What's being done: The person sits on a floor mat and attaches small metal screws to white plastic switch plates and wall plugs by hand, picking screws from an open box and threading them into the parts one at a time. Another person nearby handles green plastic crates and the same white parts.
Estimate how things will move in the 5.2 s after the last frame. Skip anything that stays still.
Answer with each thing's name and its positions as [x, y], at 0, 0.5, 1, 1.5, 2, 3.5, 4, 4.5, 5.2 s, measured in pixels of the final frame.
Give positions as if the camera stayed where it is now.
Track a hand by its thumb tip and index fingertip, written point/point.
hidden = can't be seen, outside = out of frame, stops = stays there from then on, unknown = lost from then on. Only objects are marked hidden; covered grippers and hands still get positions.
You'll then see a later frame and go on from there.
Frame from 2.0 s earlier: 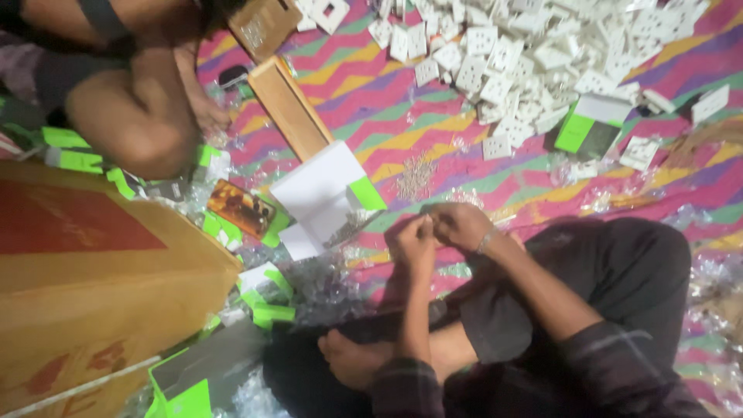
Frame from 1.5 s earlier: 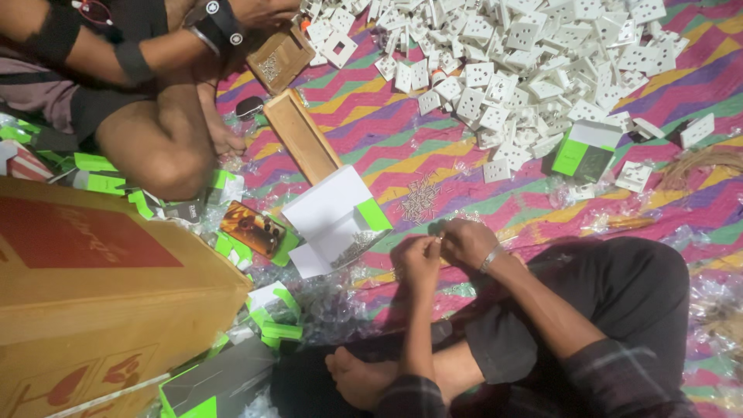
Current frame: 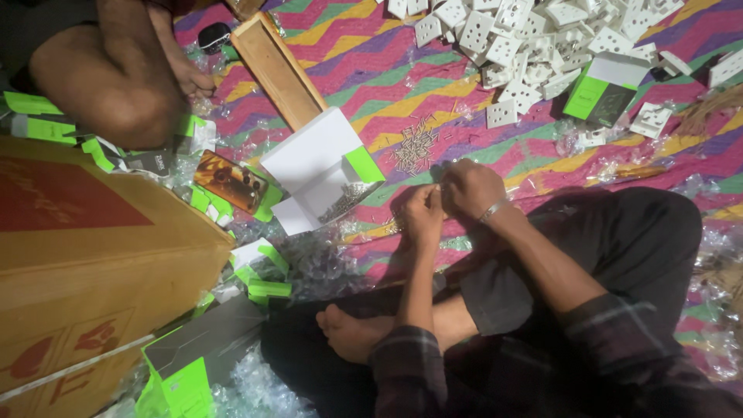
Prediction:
small metal screw: [439, 187] [439, 186] [414, 173] hidden hidden hidden hidden hidden hidden
left hand: [438, 187]/[438, 185] [437, 186]/[435, 183] [418, 177]/[422, 185] [404, 210]/[391, 197] [391, 209]/[391, 205] [437, 192]/[438, 188] stops
right hand: [447, 183]/[448, 177] [452, 184]/[448, 177] [457, 183]/[453, 175] [444, 184]/[440, 178] [435, 193]/[427, 184] [445, 193]/[444, 185] [449, 189]/[445, 180] stops

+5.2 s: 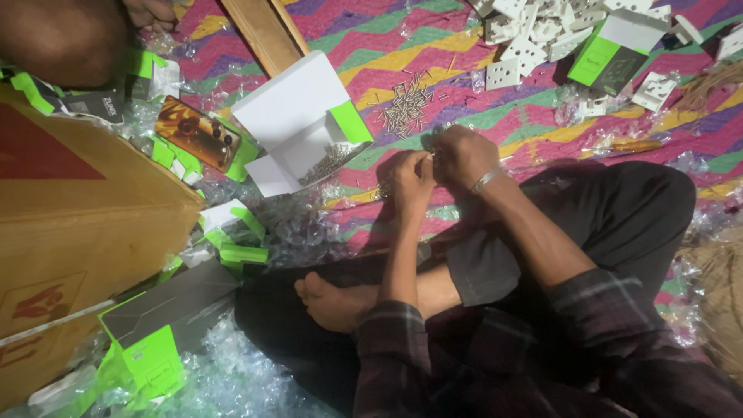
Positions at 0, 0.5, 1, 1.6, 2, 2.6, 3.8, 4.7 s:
small metal screw: [432, 154] [432, 155] [429, 154] [422, 155] [425, 155] [428, 155] [429, 154] [402, 134]
left hand: [427, 157]/[427, 152] [428, 156]/[426, 151] [425, 150]/[424, 149] [410, 143]/[416, 134] [423, 153]/[422, 134] [425, 150]/[431, 152] [424, 153]/[424, 155] [405, 139]/[412, 143]
right hand: [439, 155]/[438, 148] [439, 151]/[437, 146] [443, 148]/[438, 141] [427, 165]/[422, 153] [431, 159]/[430, 153] [438, 157]/[437, 144] [441, 153]/[438, 149] [448, 148]/[442, 142]

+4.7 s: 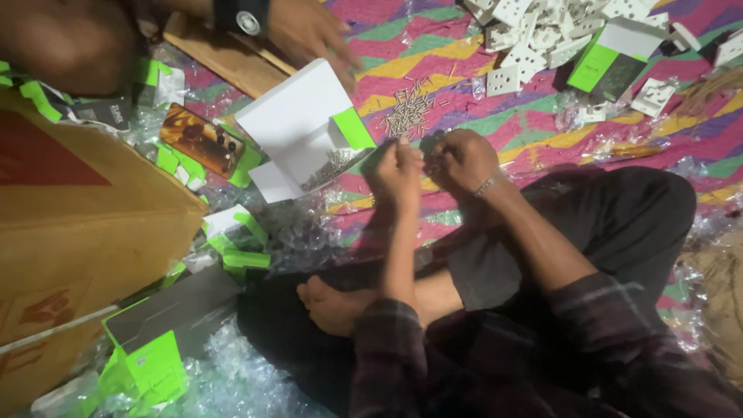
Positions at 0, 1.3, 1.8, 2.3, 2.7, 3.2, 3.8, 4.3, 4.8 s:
left hand: [405, 145]/[413, 149] [372, 179]/[372, 175] [417, 162]/[418, 160] [426, 164]/[425, 161] [427, 162]/[425, 160] stops
right hand: [448, 154]/[442, 148] [439, 159]/[432, 154] [425, 174]/[421, 158] [440, 164]/[436, 157] [444, 159]/[438, 153] [438, 162]/[431, 151] [440, 159]/[435, 150] stops

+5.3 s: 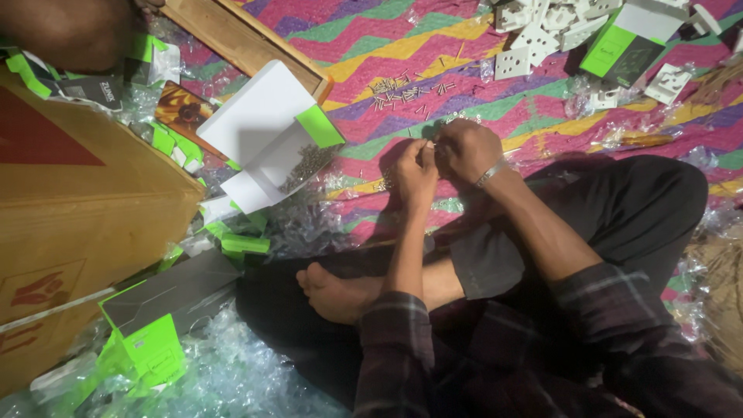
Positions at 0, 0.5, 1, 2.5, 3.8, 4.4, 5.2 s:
small metal screw: hidden hidden hidden hidden [399, 169] [416, 161] [425, 153]
left hand: [429, 143]/[427, 141] [429, 143]/[426, 141] [429, 143]/[427, 141] [382, 161]/[384, 155] [397, 166]/[397, 156] [416, 160]/[413, 154] [424, 151]/[426, 145]
right hand: [442, 145]/[436, 135] [442, 146]/[436, 135] [442, 147]/[440, 138] [436, 147]/[428, 143] [436, 151]/[429, 147] [420, 168]/[419, 159] [436, 158]/[439, 144]

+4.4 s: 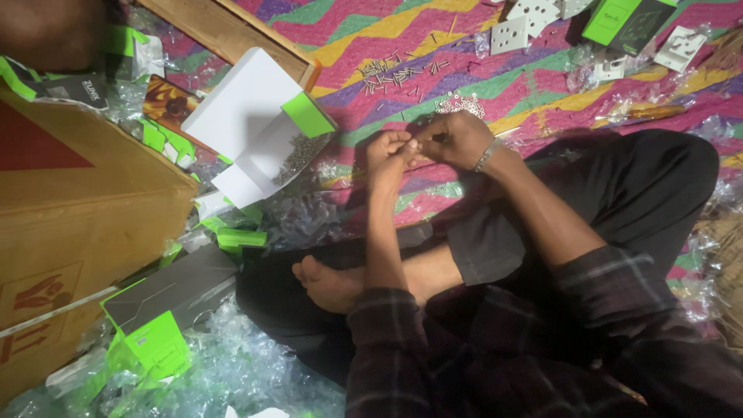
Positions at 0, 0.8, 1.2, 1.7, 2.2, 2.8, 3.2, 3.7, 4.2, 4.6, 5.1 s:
small metal screw: [416, 143] [425, 133] [425, 132] [430, 129] [432, 126] [433, 124] [434, 124] [433, 124] [432, 124] hidden hidden
left hand: [416, 141]/[412, 135] [424, 131]/[426, 126] [424, 131]/[425, 129] [429, 130]/[429, 126] [431, 128]/[429, 124] [430, 125]/[430, 121] [431, 125]/[430, 121] [429, 127]/[429, 122] [428, 125]/[428, 121] [398, 113]/[386, 107] [401, 152]/[402, 153]
right hand: [419, 149]/[417, 141] [436, 139]/[438, 124] [436, 136]/[428, 124] [441, 128]/[434, 116] [447, 122]/[443, 117] [441, 127]/[434, 114] [441, 125]/[437, 113] [440, 129]/[438, 118] [438, 128]/[431, 115] [448, 125]/[441, 113] [443, 127]/[436, 117]

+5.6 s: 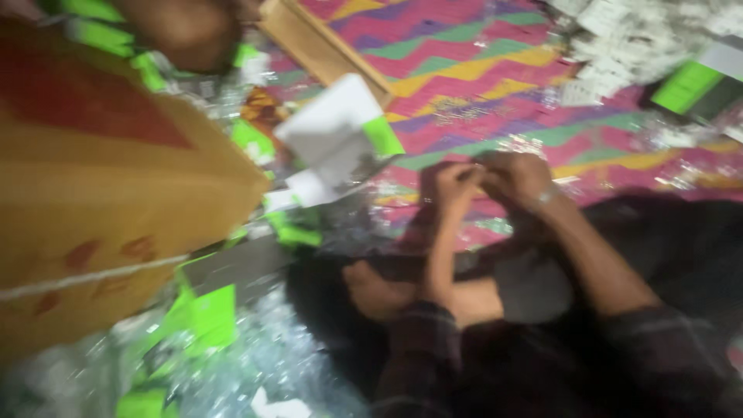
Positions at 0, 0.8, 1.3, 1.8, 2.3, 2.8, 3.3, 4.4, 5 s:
small metal screw: [481, 170] [492, 153] [490, 161] [488, 160] hidden hidden hidden hidden hidden
small metal screw: hidden hidden hidden hidden hidden hidden [466, 186] [486, 167] [490, 166]
left hand: [486, 163]/[484, 161] [490, 153]/[487, 144] [486, 162]/[487, 158] [485, 156]/[483, 152] [440, 180]/[444, 183] [440, 194]/[441, 188] [460, 193]/[464, 184] [483, 168]/[484, 165] [486, 167]/[486, 163]
right hand: [483, 180]/[479, 159] [500, 158]/[496, 142] [500, 159]/[500, 154] [508, 155]/[504, 149] [504, 161]/[498, 156] [492, 163]/[488, 158] [471, 188]/[468, 178] [492, 169]/[489, 159] [502, 162]/[498, 158]

